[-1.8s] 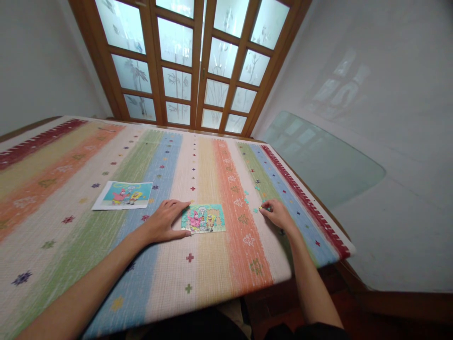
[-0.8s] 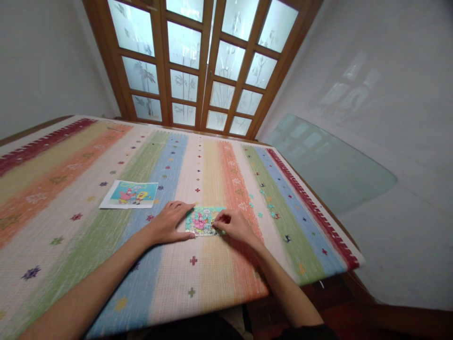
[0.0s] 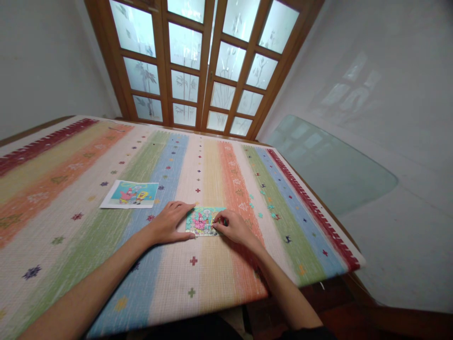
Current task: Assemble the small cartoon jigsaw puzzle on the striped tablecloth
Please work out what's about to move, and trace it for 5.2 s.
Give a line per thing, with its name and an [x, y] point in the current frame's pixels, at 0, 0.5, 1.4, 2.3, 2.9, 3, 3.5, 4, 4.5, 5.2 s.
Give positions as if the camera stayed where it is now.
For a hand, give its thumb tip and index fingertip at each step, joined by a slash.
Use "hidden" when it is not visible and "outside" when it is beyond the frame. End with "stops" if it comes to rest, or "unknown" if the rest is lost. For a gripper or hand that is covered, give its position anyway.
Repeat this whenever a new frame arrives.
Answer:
teal patterned jigsaw piece: hidden hidden hidden hidden hidden hidden hidden [271, 208] [270, 209] [194, 222]
right hand: [215, 226]/[215, 225] [216, 226]/[214, 228] [213, 227]/[216, 230] [268, 213]/[265, 213] [279, 214]/[275, 212] [278, 213]/[274, 210] [273, 211]/[271, 209] [273, 210]/[271, 209] [272, 209]/[273, 209] [195, 222]/[192, 224]

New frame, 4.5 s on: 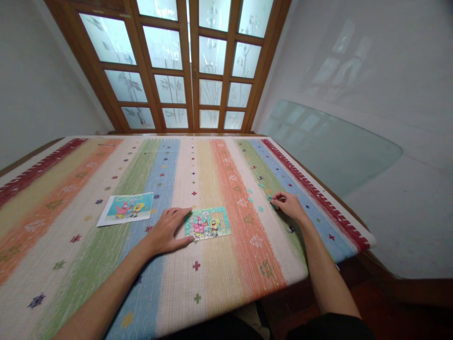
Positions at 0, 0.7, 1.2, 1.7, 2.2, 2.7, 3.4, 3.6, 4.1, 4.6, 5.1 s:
teal patterned jigsaw piece: [270, 200] [193, 226] [190, 228] [191, 227] hidden hidden hidden hidden hidden hidden hidden
turquoise jigsaw piece: [250, 191] [250, 191] [250, 191] [250, 191] [250, 191] [250, 191] [250, 191] [250, 191] [250, 191] [249, 190] [228, 198]
right hand: [272, 200]/[273, 201] [194, 227]/[191, 228] [190, 229]/[188, 231] [192, 229]/[191, 229] [225, 198]/[223, 201] [278, 206]/[275, 205] [275, 208]/[275, 208] [270, 199]/[269, 199] [269, 188]/[263, 186] [250, 192]/[247, 191] [227, 198]/[228, 196]

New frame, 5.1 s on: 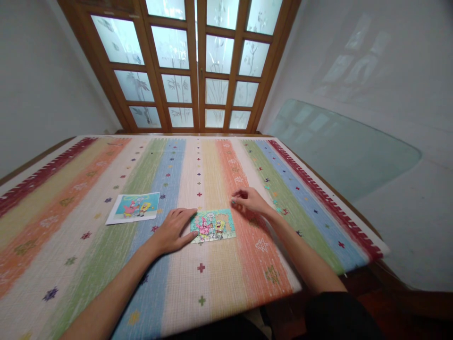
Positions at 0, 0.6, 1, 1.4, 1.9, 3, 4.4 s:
turquoise jigsaw piece: [233, 200] [196, 214] hidden hidden hidden hidden hidden
turquoise jigsaw piece: [257, 203] [257, 203] [257, 203] [257, 203] [257, 203] [257, 203] [221, 215]
left hand: [195, 232]/[198, 213] [196, 232]/[199, 215] [195, 232]/[200, 215] [196, 233]/[201, 225] stops
right hand: [233, 200]/[233, 198] [198, 218]/[195, 220] [213, 203]/[211, 205] [259, 190]/[258, 191] [275, 195]/[274, 198] [259, 205]/[254, 202] [220, 217]/[221, 218]

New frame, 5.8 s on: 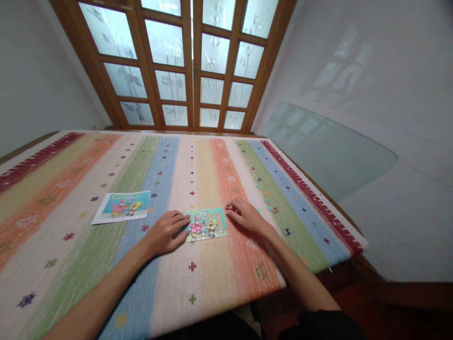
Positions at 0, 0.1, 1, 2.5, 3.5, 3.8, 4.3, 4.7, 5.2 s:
teal and yellow jigsaw piece: [268, 201] [267, 201] [265, 202] [219, 223] [221, 225] hidden hidden hidden hidden
turquoise jigsaw piece: [260, 186] [260, 186] [260, 186] [260, 186] [260, 186] [260, 186] [259, 187] [256, 187] [219, 218]
right hand: [228, 211]/[226, 211] [242, 205]/[239, 205] [264, 203]/[266, 202] [222, 226]/[219, 228] [223, 227]/[222, 230] [245, 208]/[243, 208] [258, 189]/[257, 188] [255, 189]/[254, 190] [222, 218]/[218, 220]

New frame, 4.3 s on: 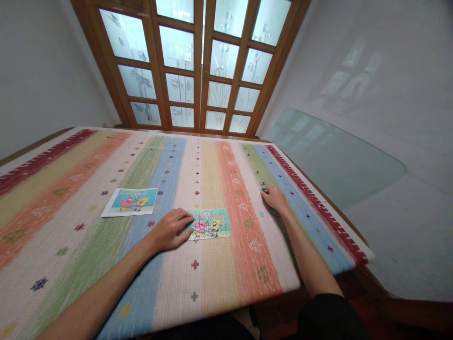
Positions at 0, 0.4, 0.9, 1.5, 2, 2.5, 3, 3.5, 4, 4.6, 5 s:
turquoise jigsaw piece: [263, 191] [260, 190] [223, 218] [221, 219] [221, 219] hidden hidden hidden hidden hidden hidden
turquoise jigsaw piece: [261, 213] [261, 213] [261, 213] [261, 213] [261, 213] [261, 213] [261, 213] [262, 214] [238, 214] [214, 211] [212, 213]
right hand: [262, 193]/[261, 192] [260, 193]/[258, 193] [226, 219]/[221, 220] [222, 221]/[221, 222] [223, 220]/[223, 222] [269, 205]/[263, 200] [271, 214]/[268, 212] [261, 215]/[262, 214] [238, 214]/[239, 214] [217, 214]/[214, 213] [213, 215]/[212, 217]

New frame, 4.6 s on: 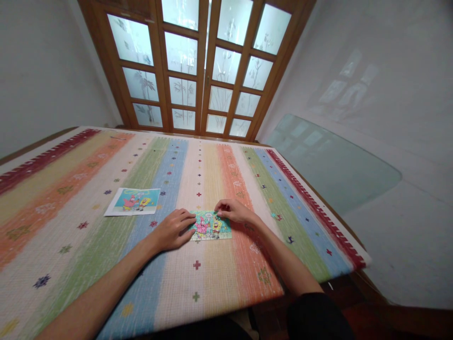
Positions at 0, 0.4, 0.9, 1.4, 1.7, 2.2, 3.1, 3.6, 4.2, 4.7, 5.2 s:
turquoise jigsaw piece: [274, 215] [274, 215] [274, 215] [274, 215] [274, 215] [274, 215] [274, 215] [271, 215] [268, 214] [232, 216] [225, 215]
right hand: [218, 216]/[215, 215] [215, 217]/[213, 219] [217, 220]/[216, 218] [221, 217]/[214, 221] [217, 222]/[218, 220] [219, 218]/[213, 221] [219, 221]/[215, 221] [261, 213]/[258, 209] [266, 214]/[265, 216] [231, 216]/[230, 216] [225, 217]/[224, 217]

